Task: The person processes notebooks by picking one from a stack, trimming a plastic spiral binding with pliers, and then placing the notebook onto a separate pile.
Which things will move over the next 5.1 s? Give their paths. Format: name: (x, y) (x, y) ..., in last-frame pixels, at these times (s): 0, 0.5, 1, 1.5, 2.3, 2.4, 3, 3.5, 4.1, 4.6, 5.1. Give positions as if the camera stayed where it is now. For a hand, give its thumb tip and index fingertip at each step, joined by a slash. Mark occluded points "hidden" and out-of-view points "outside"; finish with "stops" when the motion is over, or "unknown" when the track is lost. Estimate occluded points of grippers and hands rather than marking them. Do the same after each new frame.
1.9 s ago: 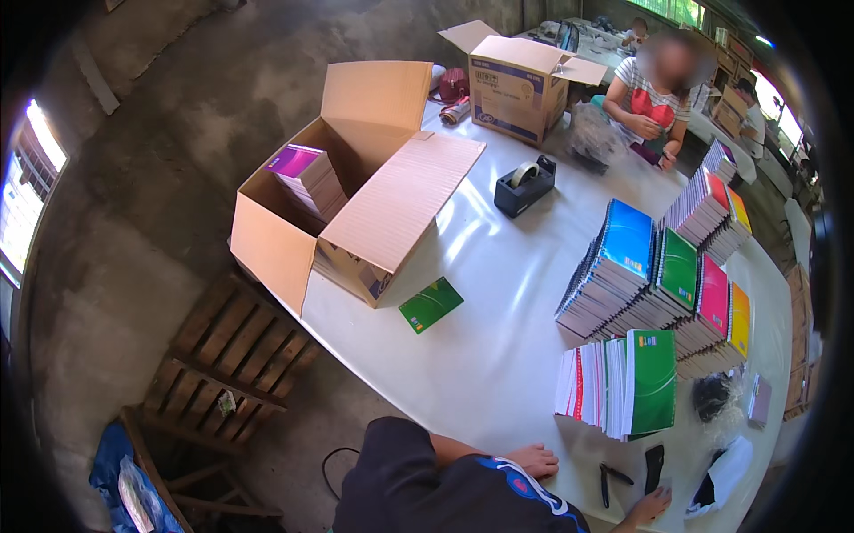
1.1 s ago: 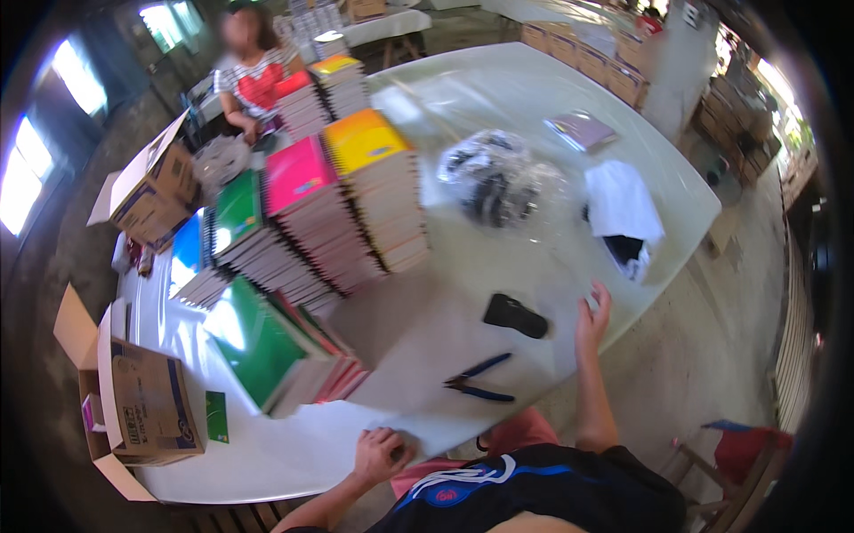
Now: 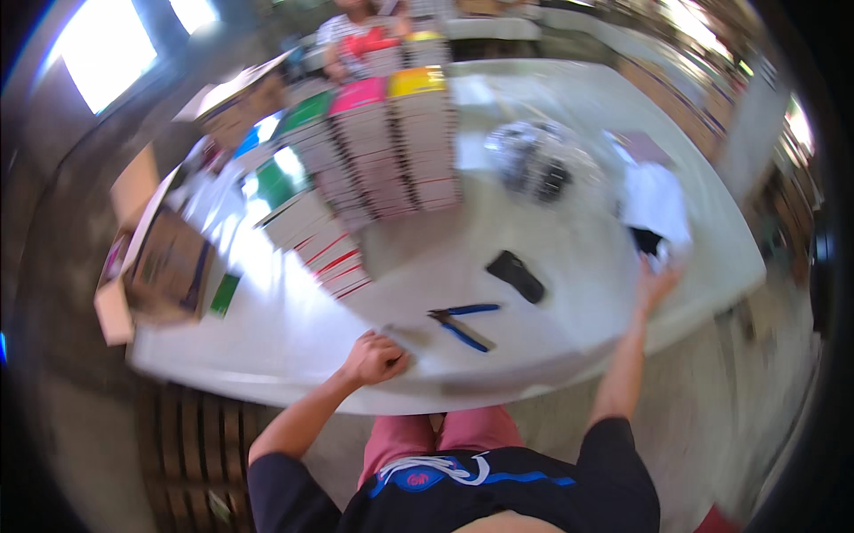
white bag of black coils: (655, 213) (643, 237) (647, 247) (642, 241) stops
green notebook: (278, 185) (278, 185) (278, 185) (278, 185) (278, 185) (278, 185) (278, 185) (278, 185) (273, 182) (252, 185) (372, 347)
black spiral coil: hidden hidden hidden hidden hidden hidden (564, 253) (519, 234) (420, 199) (397, 217) (420, 331)
left hand: (405, 358)/(387, 366) (599, 323)/(611, 287) (648, 224)/(656, 223) (571, 338)/(585, 338) (441, 375)/(439, 366) (441, 377)/(437, 366) (438, 406)/(424, 381) (278, 338)/(268, 317) (294, 234)/(267, 207) (308, 273)/(244, 230) (402, 349)/(379, 338)
right hand: (647, 256)/(681, 251) (643, 305)/(663, 286) (644, 301)/(648, 300) (651, 325)/(673, 330) (631, 275)/(647, 255) (629, 273)/(643, 255) (598, 252)/(611, 249) (574, 244)/(583, 219) (313, 166)/(345, 160) (332, 181)/(337, 151) (410, 347)/(400, 325)

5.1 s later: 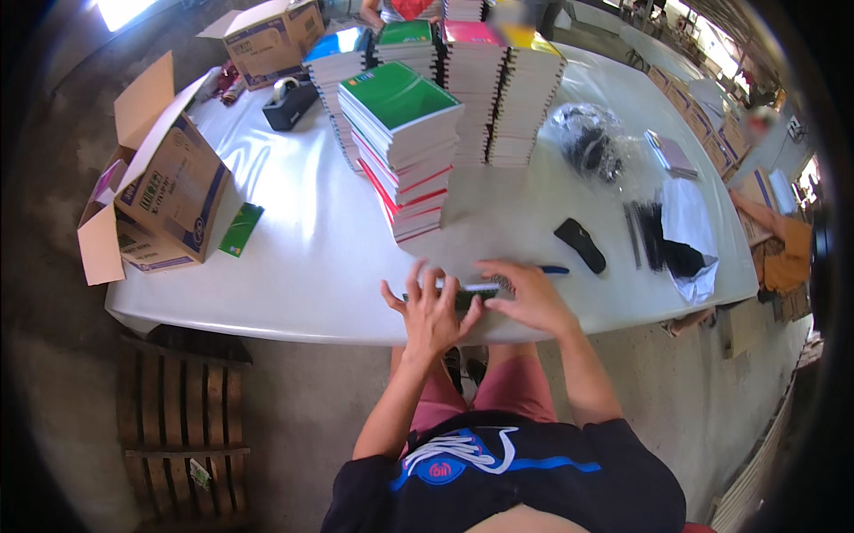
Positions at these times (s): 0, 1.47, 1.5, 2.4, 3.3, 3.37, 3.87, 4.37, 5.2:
blue-handled pliers: (550, 270) (550, 270) (550, 270) (550, 270) (550, 270) (550, 270) (550, 270) (550, 270) (531, 278)
black rubber pad: (580, 245) (580, 245) (580, 245) (582, 236) (518, 302) (484, 308) (490, 280) (488, 286) (519, 226)
green notebook: (458, 293) (450, 294) (451, 294) (446, 307) (453, 313) (448, 315) (455, 303) stops
black spiral coil: (499, 282) (514, 295) (514, 295) (518, 331) (518, 329) (517, 329) (496, 305) (487, 304) (472, 288)
left hand: (475, 300)/(451, 285) (491, 301)/(466, 284) (490, 301)/(466, 283) (483, 325)/(447, 305) (484, 317)/(447, 295) (483, 319)/(446, 294) (478, 312)/(447, 281) (476, 313)/(425, 268) (440, 283)/(429, 277)
right hand: (489, 298)/(481, 273) (504, 302)/(495, 284) (503, 301)/(494, 282) (593, 256)/(591, 236) (521, 306)/(511, 293) (511, 298)/(497, 288) (497, 288)/(485, 276) (481, 291)/(464, 277) (526, 295)/(535, 258)

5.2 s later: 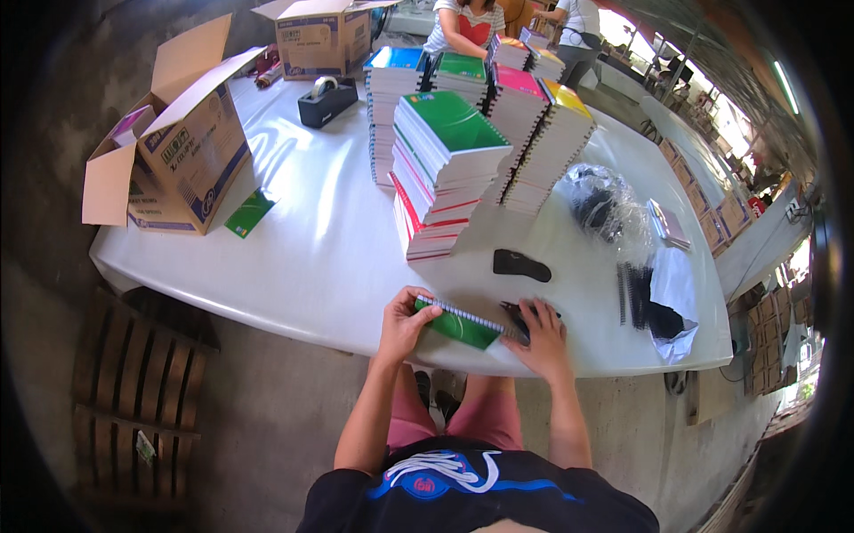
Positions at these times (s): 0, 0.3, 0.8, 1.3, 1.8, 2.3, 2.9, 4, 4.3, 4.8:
blue-handled pliers: (523, 317) (536, 320) (487, 339) (484, 345) (508, 330) (557, 323) stops
green notebook: (458, 325) (455, 309) (455, 309) (462, 302) (373, 293) (307, 287) stops
green notebook: (455, 120) (455, 120) (455, 120) (455, 120) (455, 120) (455, 120) (459, 115) (481, 322) (474, 321) (464, 326)
black spiral coil: (468, 317) (467, 297) (467, 296) (472, 294) (352, 275) (291, 274) stops
left hand: (441, 306)/(431, 299) (436, 306)/(424, 296) (436, 309)/(430, 297) (454, 319)/(453, 297) (336, 304)/(318, 291) (294, 310)/(291, 294) (296, 307)/(282, 285) (509, 335)/(486, 317) (500, 335)/(481, 317) (492, 335)/(474, 318)
right hand: (514, 332)/(528, 300) (531, 335)/(539, 310) (473, 350)/(481, 317) (472, 360)/(475, 327) (496, 348)/(503, 319) (535, 145)/(529, 142) (477, 127)/(488, 120) (618, 297)/(633, 283) (639, 291)/(644, 282) (623, 278)/(628, 265)

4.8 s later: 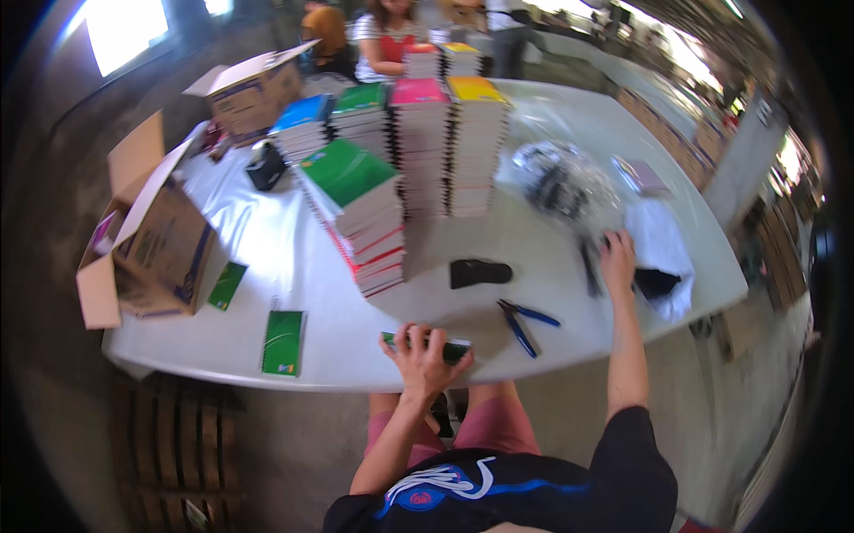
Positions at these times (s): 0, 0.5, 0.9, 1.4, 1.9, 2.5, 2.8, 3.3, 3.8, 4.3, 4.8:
black rubber pad: (479, 273) (479, 273) (479, 273) (479, 273) (479, 273) (477, 267) (495, 327) (457, 340) (484, 328) (470, 335) (471, 322)
black spiral coil: hidden hidden (618, 234) (488, 330) (490, 347) (500, 357) (490, 357) (488, 354) (480, 357) (472, 355) (469, 347)
left hand: (466, 347)/(441, 336) (455, 348)/(431, 343) (455, 349)/(434, 342) (463, 348)/(436, 341) (468, 355)/(436, 333) (460, 357)/(428, 339) (462, 359)/(427, 346) (453, 356)/(425, 342) (454, 354)/(421, 333) (452, 354)/(419, 328) (452, 352)/(412, 317)
right hand: (600, 249)/(602, 234) (595, 263)/(599, 254) (618, 245)/(618, 235) (490, 335)/(483, 322) (498, 359)/(485, 347) (499, 277)/(484, 262) (490, 329)/(470, 312) (473, 345)/(454, 339) (471, 338)/(455, 329) (462, 339)/(446, 331) (458, 332)/(439, 319)

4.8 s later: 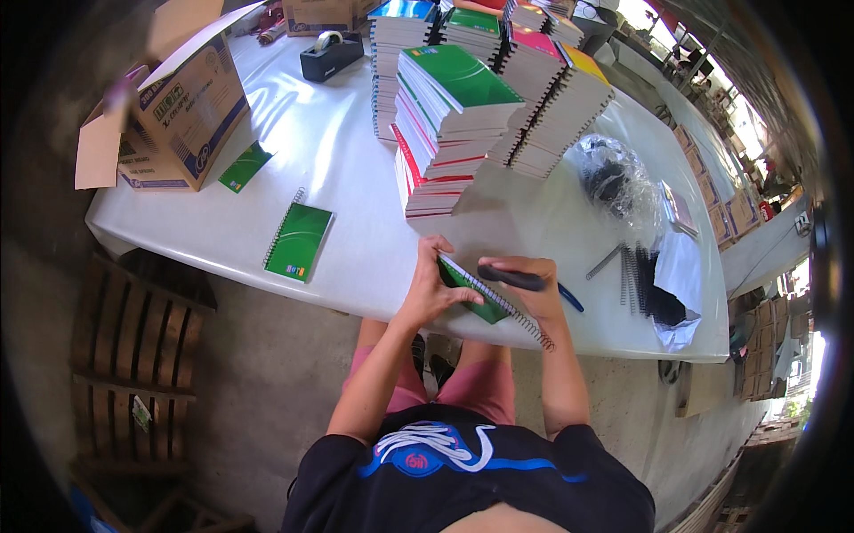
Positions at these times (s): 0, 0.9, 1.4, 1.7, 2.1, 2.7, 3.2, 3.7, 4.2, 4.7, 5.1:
blue-handled pliers: (563, 296) (563, 296) (541, 295) (492, 295) (482, 311) (543, 298) (551, 305) stops
black rubber pad: (511, 277) (495, 238) (515, 219) stops
green notebook: (471, 292) (477, 292) (462, 261) (466, 263) (472, 256) (454, 265) (357, 275) (285, 267) (310, 239) (299, 245) (300, 245)
green notebook: (462, 76) (462, 76) (462, 76) (462, 76) (462, 76) (462, 76) (462, 76) (462, 76) (462, 76) (462, 76) (478, 48)
black spiral coil: (502, 301) (490, 289) (475, 253) (480, 251) (477, 255) (457, 241) (354, 244) (288, 225) (335, 250) (325, 254) (324, 256)
left hand: (481, 301)/(453, 252) (481, 287)/(449, 250) (458, 267)/(453, 251) (459, 276)/(458, 252) (451, 282)/(455, 261) (403, 257)/(405, 251) (305, 286)/(310, 290) (260, 217)/(253, 212) (310, 280)/(293, 246) (302, 287)/(291, 263) (303, 291)/(277, 245)
right hand: (496, 282)/(484, 263) (507, 256)/(502, 230) (529, 310)/(538, 286) (481, 315)/(481, 286) (482, 326)/(471, 299) (539, 306)/(548, 285) (391, 268)/(402, 220) (290, 269)/(289, 180) (326, 245)/(348, 203) (480, 53)/(509, 29) (497, 82)/(520, 69)

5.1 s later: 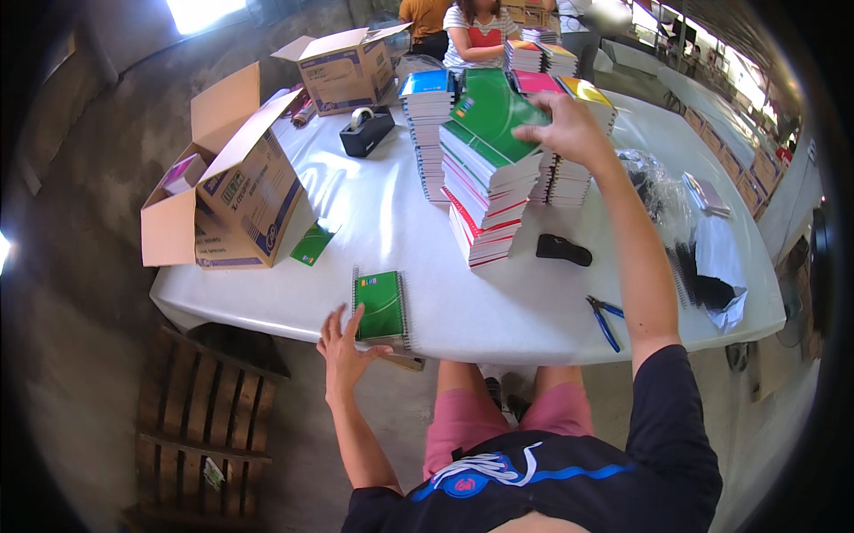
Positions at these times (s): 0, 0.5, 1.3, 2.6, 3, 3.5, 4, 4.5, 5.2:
black rubber pad: (563, 249) (563, 249) (563, 249) (563, 249) (563, 249) (600, 300) (566, 305) (589, 302) (545, 292)
green notebook: (496, 112) (533, 322) (532, 311) (532, 316) (537, 316) (538, 317) (540, 311) (545, 313) (552, 316)
black spiral coil: (648, 266) (648, 266) (649, 273) (599, 335) (602, 326) (589, 324) (581, 325) (577, 318) (564, 316)
left hand: (386, 347)/(358, 308) (545, 331)/(533, 302) (565, 316)/(543, 302) (563, 327)/(543, 296) (561, 327)/(544, 306) (567, 327)/(542, 311) (564, 327)/(537, 306) (560, 323)/(529, 293) (559, 328)/(518, 282)
right hand: (519, 137)/(534, 119) (555, 334)/(554, 302) (647, 271)/(644, 264) (582, 324)/(571, 300) (585, 300)/(571, 282) (587, 306)/(581, 290) (583, 312)/(575, 306) (576, 311)/(566, 298) (558, 301)/(544, 289)

